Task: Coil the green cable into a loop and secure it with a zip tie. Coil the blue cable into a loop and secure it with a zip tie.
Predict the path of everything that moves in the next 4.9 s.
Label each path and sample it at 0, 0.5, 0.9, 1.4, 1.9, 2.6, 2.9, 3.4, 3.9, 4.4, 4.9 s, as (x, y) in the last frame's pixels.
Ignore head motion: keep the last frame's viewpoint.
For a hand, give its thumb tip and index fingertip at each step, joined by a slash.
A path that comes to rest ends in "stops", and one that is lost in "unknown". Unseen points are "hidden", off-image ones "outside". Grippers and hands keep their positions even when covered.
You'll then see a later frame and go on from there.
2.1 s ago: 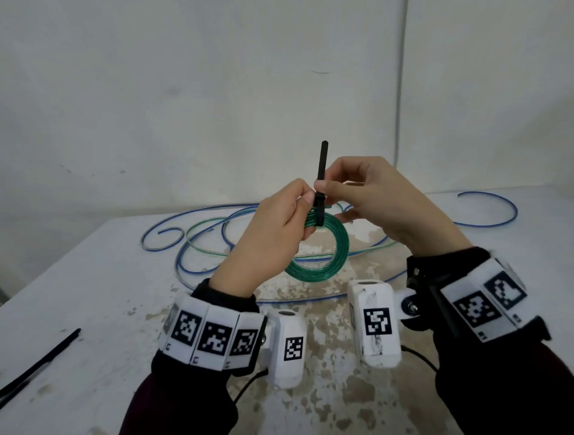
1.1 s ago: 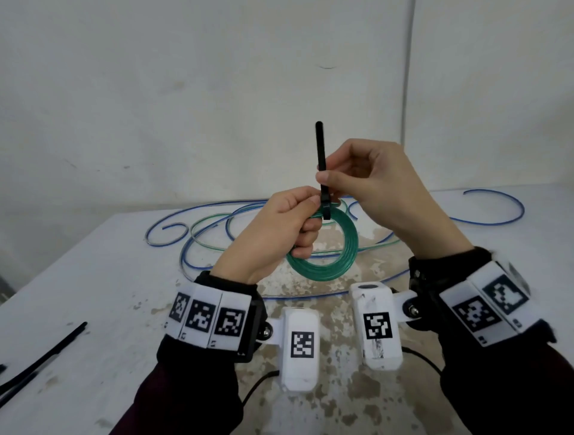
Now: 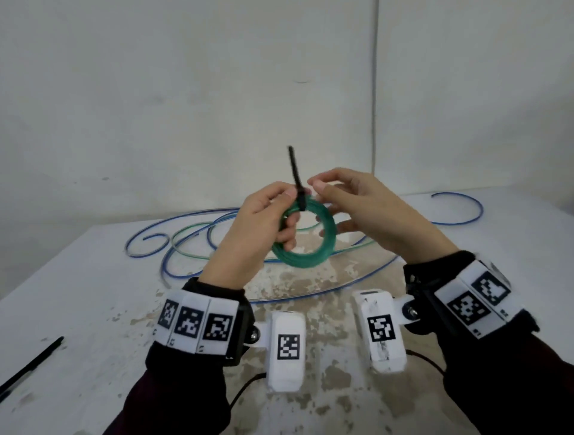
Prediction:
green cable coil: (303, 232) (469, 229) (533, 256) (527, 262) (553, 262) stops
black zip tie: (297, 179) (483, 200) (566, 248) (567, 256) outside stops
blue cable: (247, 227) (247, 227) (247, 227) (247, 227) (247, 227) (423, 202) (372, 172) (325, 228) (302, 200) (306, 166) (315, 183)
left hand: (293, 189)/(311, 196) (418, 205)/(433, 209) (404, 230)/(414, 232) (404, 243)/(417, 250) (407, 245)/(420, 251) (376, 198)/(383, 198) (336, 166)/(348, 162) (317, 189)/(324, 203) (273, 157)/(279, 172) (315, 159)/(317, 162) (337, 183)/(328, 179)
right hand: (314, 186)/(308, 188) (527, 231)/(524, 222) outside (566, 261)/outside (465, 214)/(465, 226) (469, 186)/(459, 176) (420, 151)/(407, 146) (325, 183)/(342, 198) (332, 168)/(310, 188) (328, 147)/(320, 158) (328, 142)/(329, 171)

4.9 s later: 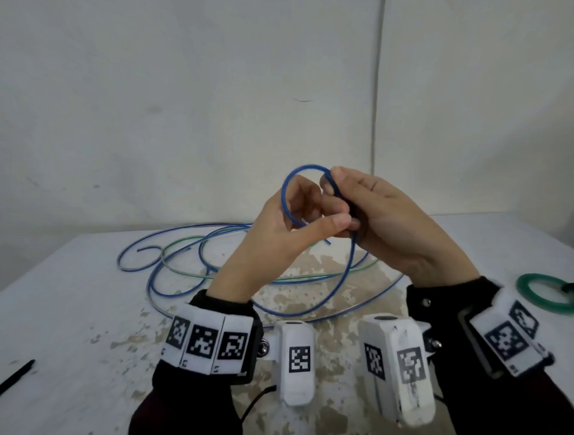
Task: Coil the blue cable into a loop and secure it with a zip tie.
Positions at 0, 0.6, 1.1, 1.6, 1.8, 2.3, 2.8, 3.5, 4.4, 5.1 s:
blue cable: (315, 206) (316, 243) (310, 219) (312, 202) (319, 236) (325, 220) (316, 219) (313, 220) (306, 208) (309, 205)
left hand: (339, 213)/(330, 207) (318, 208)/(325, 240) (299, 183)/(297, 213) (289, 176)/(292, 207) (311, 201)/(316, 237) (318, 202)/(312, 229) (305, 193)/(308, 219) (299, 187)/(301, 216) (288, 177)/(294, 211) (294, 171)/(295, 210)
right hand: (332, 170)/(332, 201) (313, 198)/(316, 224) (324, 187)/(312, 225) (325, 181)/(320, 200) (315, 207)/(318, 237) (326, 189)/(334, 217) (326, 188)/(328, 216) (323, 183)/(331, 217) (323, 180)/(310, 208) (324, 178)/(329, 213)

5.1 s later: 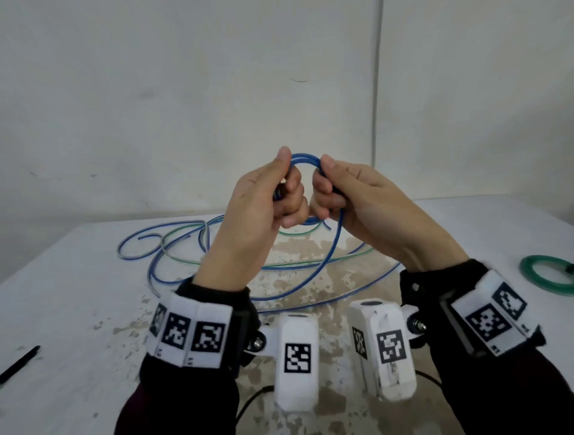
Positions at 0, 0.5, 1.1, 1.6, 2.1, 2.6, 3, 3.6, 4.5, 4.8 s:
blue cable: (307, 189) (302, 200) (306, 203) (308, 207) (313, 215) (317, 204) (312, 203) (302, 199) (280, 177) (273, 174)
left hand: (288, 151)/(289, 192) (288, 157)/(289, 199) (293, 157)/(300, 202) (299, 162)/(292, 203) (304, 173)/(293, 207) (295, 170)/(293, 204) (297, 166)/(301, 199) (288, 158)/(287, 198) (244, 136)/(252, 175) (235, 135)/(247, 173)
right hand: (320, 158)/(324, 194) (313, 159)/(311, 200) (314, 161)/(316, 198) (317, 163)/(323, 199) (319, 165)/(321, 202) (323, 154)/(330, 197) (317, 161)/(311, 197) (320, 161)/(310, 193) (292, 211)/(290, 196) (310, 166)/(278, 191)

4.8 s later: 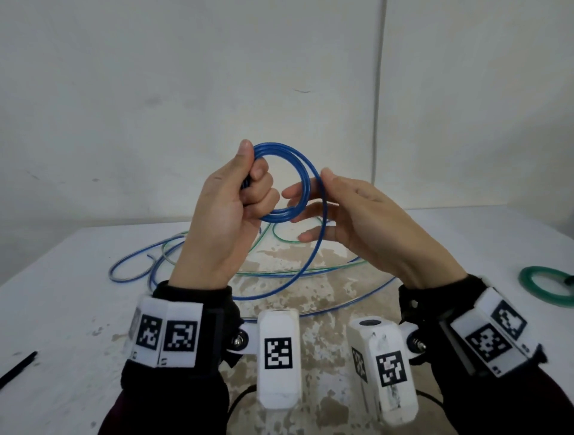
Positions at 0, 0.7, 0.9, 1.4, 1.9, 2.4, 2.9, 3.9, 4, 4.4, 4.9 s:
blue cable: (280, 183) (310, 210) (302, 195) (311, 195) (315, 227) (307, 214) (310, 203) (319, 215) (314, 205) (310, 207) (324, 216)
left hand: (244, 144)/(255, 181) (294, 180)/(292, 210) (280, 168)/(286, 194) (300, 171)/(302, 186) (314, 196)/(308, 218) (305, 192)/(307, 208) (299, 183)/(306, 200) (306, 196)/(317, 206) (301, 185)/(310, 197) (298, 182)/(303, 206) (312, 181)/(313, 213)
right hand: (316, 175)/(285, 200) (324, 171)/(326, 203) (329, 169)/(316, 200) (337, 159)/(335, 202) (318, 186)/(318, 216) (320, 179)/(314, 212) (329, 171)/(310, 199) (333, 175)/(324, 209) (336, 171)/(323, 204) (327, 174)/(317, 208) (333, 172)/(335, 208)

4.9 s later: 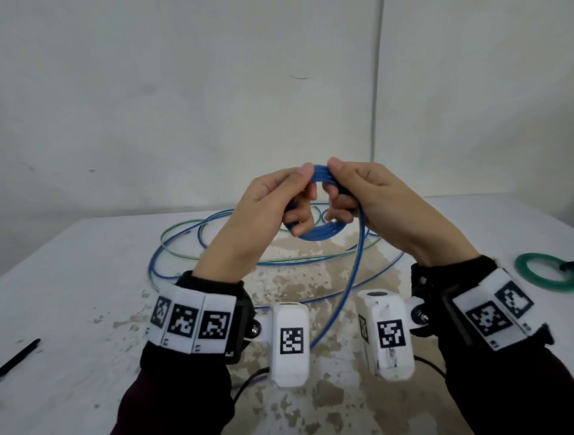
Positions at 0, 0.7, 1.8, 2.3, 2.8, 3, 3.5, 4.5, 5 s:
blue cable: (318, 203) (310, 197) (290, 179) (302, 216) (311, 193) (319, 216) (314, 182) (329, 160) (327, 187)
left hand: (306, 168)/(308, 200) (299, 164)/(296, 198) (273, 145)/(276, 180) (297, 179)/(291, 209) (293, 157)/(299, 191) (308, 180)/(313, 215) (304, 159)/(310, 182) (323, 197)/(324, 182) (319, 188)/(313, 181)
right hand: (328, 159)/(329, 195) (330, 158)/(317, 188) (322, 162)/(304, 188) (312, 173)/(304, 210) (331, 152)/(317, 190) (320, 165)/(324, 203) (343, 144)/(327, 176) (367, 134)/(344, 157) (352, 144)/(339, 177)

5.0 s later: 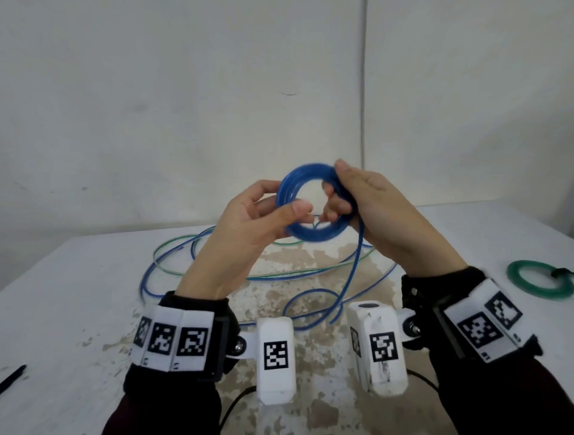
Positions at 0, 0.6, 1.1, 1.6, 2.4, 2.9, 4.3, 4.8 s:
blue cable: (315, 203) (295, 243) (284, 199) (293, 216) (288, 196) (297, 235) (306, 216) (288, 195)
left hand: (306, 205)/(301, 198) (292, 199)/(282, 235) (249, 168)/(267, 201) (276, 175)/(278, 213) (251, 165)/(277, 192) (282, 196)/(288, 230) (284, 180)/(299, 215) (252, 162)/(270, 195)
right hand: (338, 161)/(326, 193) (300, 195)/(304, 216) (315, 172)/(298, 199) (313, 174)/(295, 210) (322, 162)/(295, 196) (299, 177)/(301, 221) (321, 165)/(315, 201) (325, 168)/(297, 185)

